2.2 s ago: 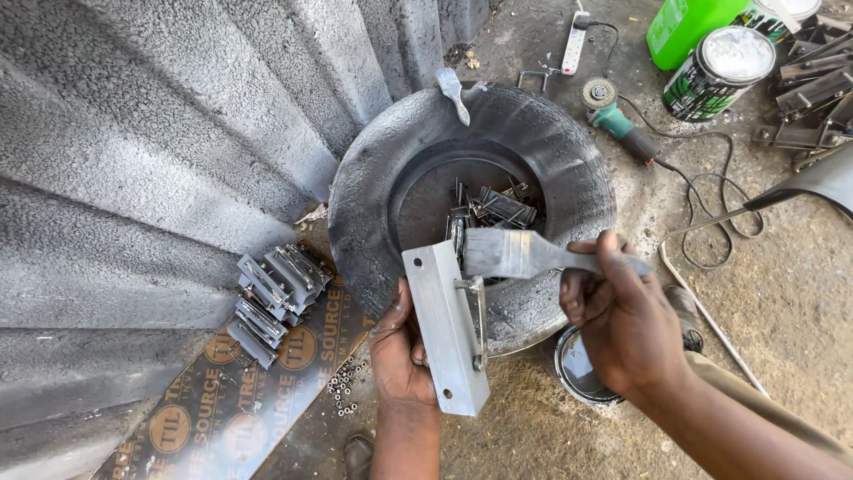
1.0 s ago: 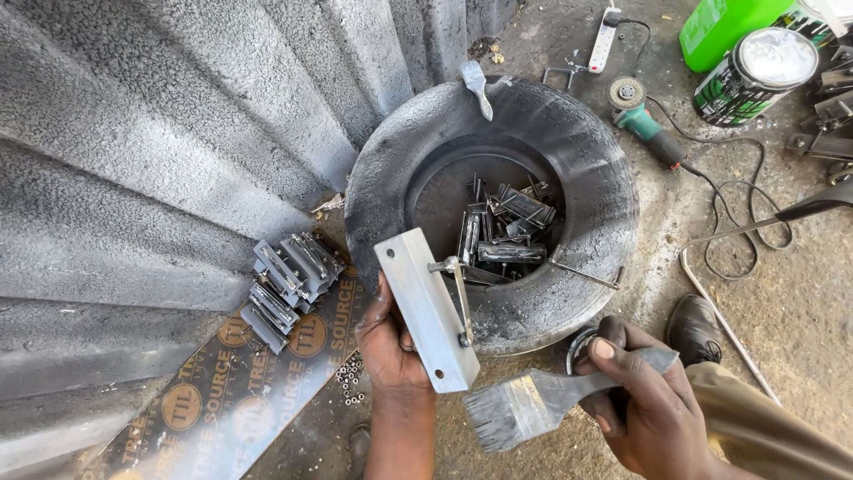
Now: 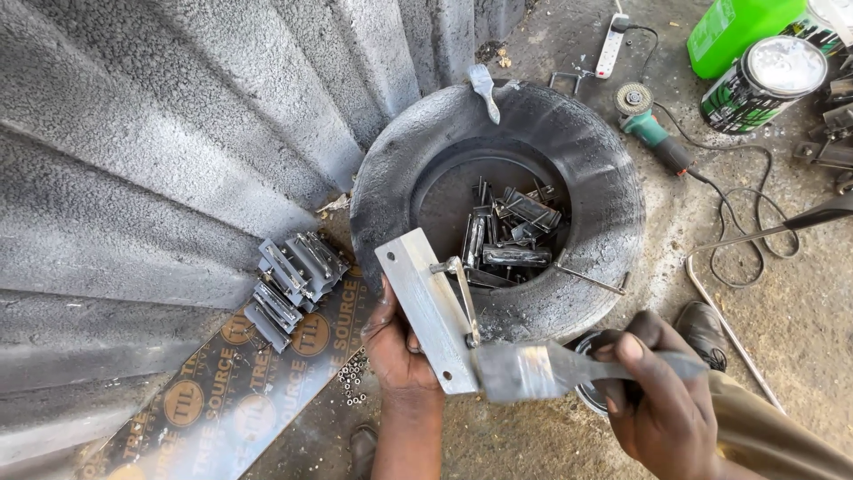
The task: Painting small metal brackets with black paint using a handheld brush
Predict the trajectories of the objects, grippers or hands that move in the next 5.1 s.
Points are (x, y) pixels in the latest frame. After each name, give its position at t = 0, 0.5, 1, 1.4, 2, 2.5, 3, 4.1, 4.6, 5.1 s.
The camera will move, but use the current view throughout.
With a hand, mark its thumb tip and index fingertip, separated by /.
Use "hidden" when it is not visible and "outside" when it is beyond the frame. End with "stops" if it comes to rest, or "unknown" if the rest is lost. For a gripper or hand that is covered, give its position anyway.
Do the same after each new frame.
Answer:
grey metal angle bracket with bolts: (429, 312) (429, 311) (433, 304) (444, 300) (454, 284) (467, 286) (466, 278) (455, 286) (469, 314) (461, 355)
wide grey paintbrush: (566, 369) (565, 371) (570, 374) (549, 400) (580, 315) (580, 283) (561, 323) (632, 240) (662, 355) (643, 359)
left hand: (385, 286)/(403, 271) (388, 289)/(403, 271) (391, 282)/(392, 277) (397, 277)/(404, 271) (435, 274)/(439, 261) (421, 284)/(458, 264) (443, 333)/(467, 267) (429, 331)/(453, 272) (412, 330)/(453, 304) (404, 356)/(448, 325)
right hand: (606, 365)/(625, 336) (613, 351)/(621, 379) (602, 367)/(608, 351) (572, 402)/(585, 413) (636, 307)/(637, 335) (622, 296)/(609, 301) (589, 325)/(599, 344) (668, 237)/(678, 262) (701, 363)/(690, 375) (678, 385)/(712, 415)

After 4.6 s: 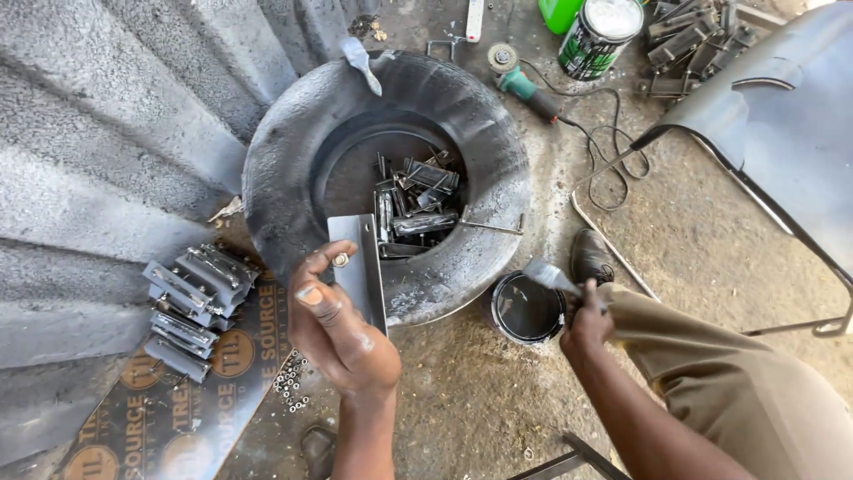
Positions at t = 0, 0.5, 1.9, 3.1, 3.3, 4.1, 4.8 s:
grey metal angle bracket with bolts: (360, 272) (363, 315) (331, 313) (350, 312) (351, 311) (379, 307) (395, 323)
left hand: (299, 299)/(345, 268) (301, 329)/(347, 292) (266, 293)/(276, 294) (289, 285)/(301, 282) (293, 286)/(304, 280) (322, 284)/(338, 279) (321, 357)/(342, 354)
right hand: (590, 279)/(584, 292) (578, 303)/(607, 321) (418, 323)/(414, 308) (415, 318)/(403, 305) (409, 318)/(402, 306) (387, 330)/(377, 307) (401, 337)/(396, 322)

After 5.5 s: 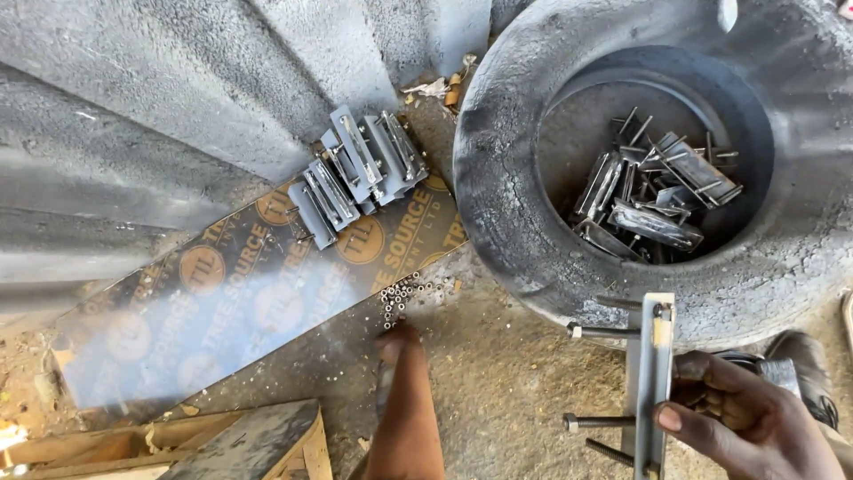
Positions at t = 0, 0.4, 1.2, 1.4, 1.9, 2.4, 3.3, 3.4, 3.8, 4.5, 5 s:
grey metal angle bracket with bolts: (649, 385) (662, 379) outside outside outside (780, 430) (780, 428) (785, 432) (777, 429) (760, 431) (773, 440)
small steel nut: hidden hidden outside (852, 419) hidden hidden (685, 331) (692, 336) (674, 334) (646, 338) (638, 338)
left hand: (401, 336)/(391, 339) (394, 299)/(397, 290) outside (850, 432)/(830, 424) (722, 333)/(730, 340) (707, 323)/(699, 307) (682, 334)/(685, 319) (693, 345)/(692, 321) (690, 353)/(678, 306) (648, 348)/(651, 325) (644, 356)/(631, 315)
right hand: (657, 413)/(656, 384) (671, 397)/(665, 372) outside outside outside/(852, 439) (811, 455)/(766, 420) (811, 451)/(763, 420) (816, 451)/(772, 427) (816, 452)/(765, 421) (791, 459)/(748, 403) (796, 458)/(754, 419)

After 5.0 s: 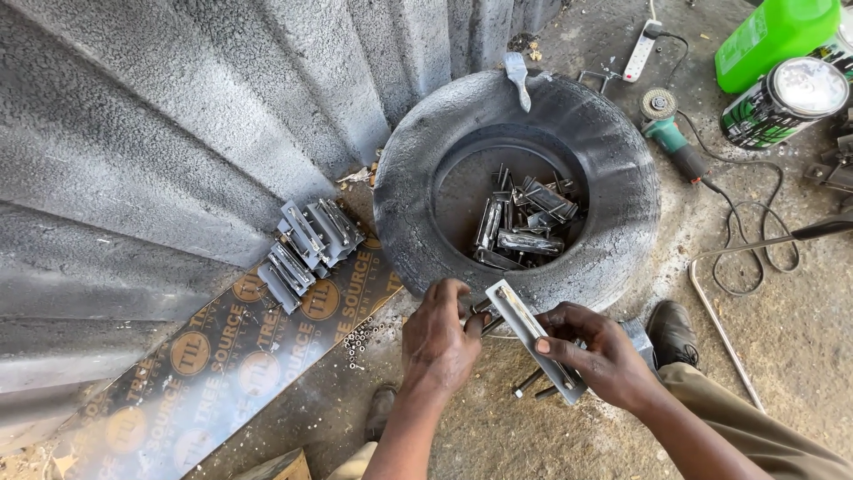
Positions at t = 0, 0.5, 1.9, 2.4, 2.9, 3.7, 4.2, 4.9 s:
grey metal angle bracket with bolts: (534, 341) (533, 344) (534, 342) (530, 351) (533, 343) (538, 341) (540, 340) (559, 279)
left hand: (479, 318)/(466, 295) (474, 321)/(470, 302) (496, 319)/(482, 304) (477, 325)/(475, 304) (485, 320)/(472, 287) (496, 307)/(485, 301) (479, 297)/(482, 313) (488, 314)/(496, 301)
right hand: (537, 344)/(532, 335) (536, 352)/(532, 336) (538, 351)/(533, 333) (536, 360)/(528, 338) (537, 351)/(533, 335) (543, 349)/(533, 338) (552, 344)/(534, 340) (568, 286)/(559, 282)

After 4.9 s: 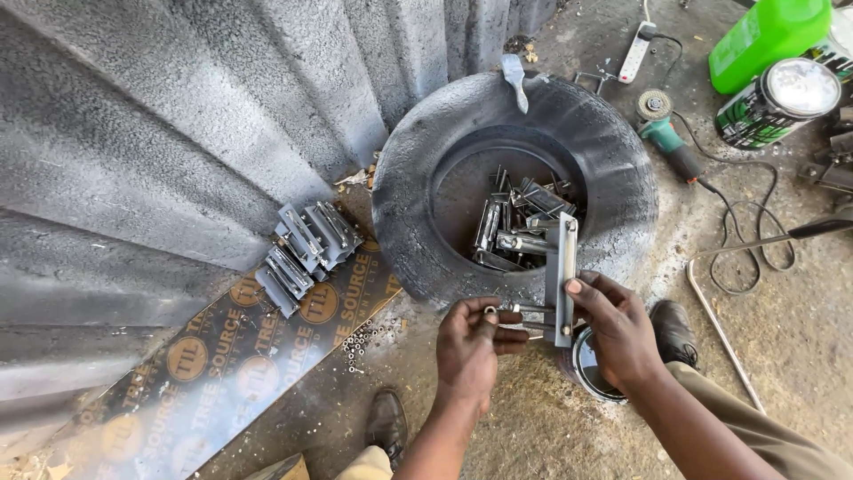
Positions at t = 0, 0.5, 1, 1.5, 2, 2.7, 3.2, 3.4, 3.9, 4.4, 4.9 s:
small steel nut: (490, 312) (519, 317) (520, 330) (518, 327) (523, 324) stops
left hand: (491, 316)/(498, 302) (520, 325)/(523, 310) (514, 325)/(520, 328) (518, 325)/(519, 323) (519, 328)/(506, 303) (516, 329)/(520, 306) (522, 328)/(516, 310) (528, 325)/(521, 306) (525, 328)/(516, 316) (530, 333)/(529, 319) (523, 331)/(502, 313)

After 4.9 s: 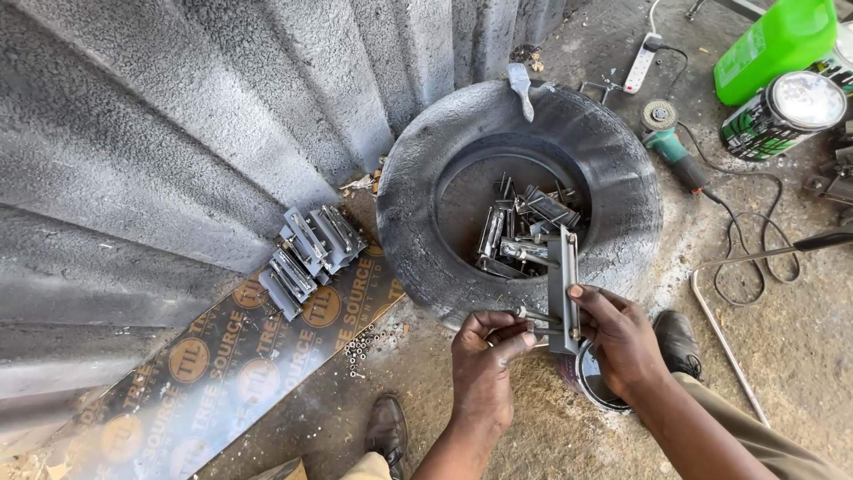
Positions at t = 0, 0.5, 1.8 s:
left hand: (530, 339)/(509, 321) (535, 334)/(527, 332) (528, 336)/(526, 327)

